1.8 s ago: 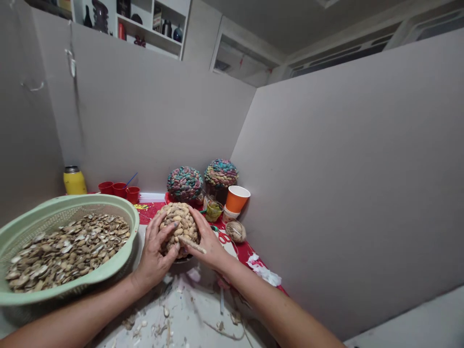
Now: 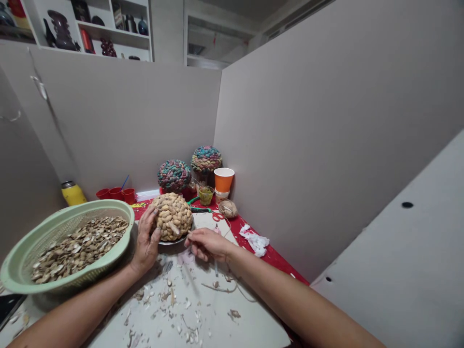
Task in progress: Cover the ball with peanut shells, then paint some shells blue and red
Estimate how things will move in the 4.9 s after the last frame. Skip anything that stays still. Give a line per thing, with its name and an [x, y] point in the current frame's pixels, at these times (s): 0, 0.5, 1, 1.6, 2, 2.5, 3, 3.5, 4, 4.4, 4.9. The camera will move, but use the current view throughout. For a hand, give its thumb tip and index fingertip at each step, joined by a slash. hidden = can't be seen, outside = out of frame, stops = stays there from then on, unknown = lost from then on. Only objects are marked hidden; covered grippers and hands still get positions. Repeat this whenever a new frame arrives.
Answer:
peanut-shell ball with stick legs: [172, 217] [169, 203] [166, 195] [156, 186] [158, 186] [167, 185] [171, 181] [181, 185] [178, 198] [170, 213] [168, 214]
left hand: [158, 228]/[158, 211] [148, 223]/[145, 204] [146, 215]/[143, 198] [137, 207]/[140, 194] [135, 208]/[144, 194] [137, 213]/[154, 197] [185, 234]/[180, 211] [178, 225]/[178, 213] [178, 228]/[177, 220] [168, 236]/[172, 241] [160, 270]/[150, 294]
right hand: [184, 233]/[187, 245] [186, 228]/[188, 237] [183, 221]/[185, 228] [166, 223]/[165, 218] [155, 241]/[152, 234] [160, 245]/[164, 244] [157, 238]/[156, 230] [161, 246]/[157, 239] [164, 250]/[158, 242] [172, 243]/[170, 248] [216, 238]/[217, 240]

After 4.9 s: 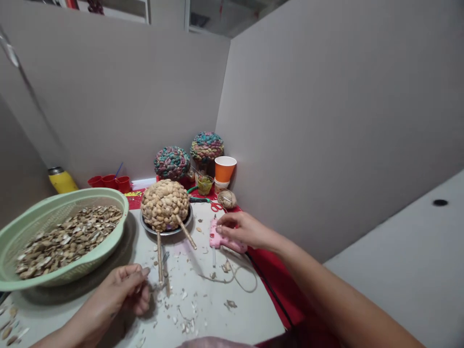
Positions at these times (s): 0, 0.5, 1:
pink hot glue gun: [221, 239] [216, 236] [240, 197]
left hand: [154, 266]/[144, 291] [175, 299]/[164, 303] [166, 306]/[167, 318]
right hand: [215, 232]/[216, 233] [224, 243]/[222, 237] [250, 213]/[245, 212]

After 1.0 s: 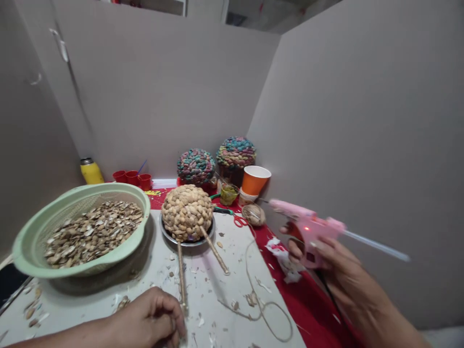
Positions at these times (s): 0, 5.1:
left hand: [184, 330]/[183, 342] [115, 218]/[123, 215]

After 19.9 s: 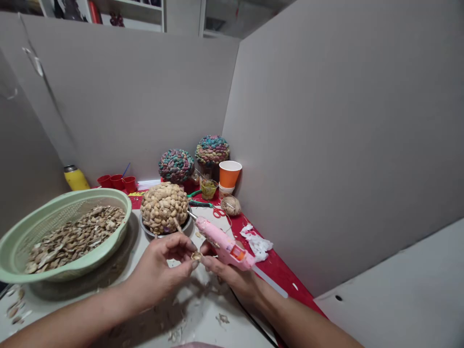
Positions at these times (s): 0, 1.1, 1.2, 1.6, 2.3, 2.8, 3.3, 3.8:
pink hot glue gun: [225, 245] [232, 232] [232, 231] [228, 229] [228, 229] [229, 228] [227, 229] [224, 229]
single peanut shell: [196, 256] [156, 232] [159, 229] [166, 222] [167, 220] [156, 232] [157, 234] [166, 224]
left hand: [197, 260]/[196, 258] [157, 237]/[156, 235] [156, 231]/[157, 230] [164, 226]/[166, 223] [165, 223]/[166, 220] [150, 238]/[151, 236] [154, 243]/[157, 242] [162, 231]/[164, 232]

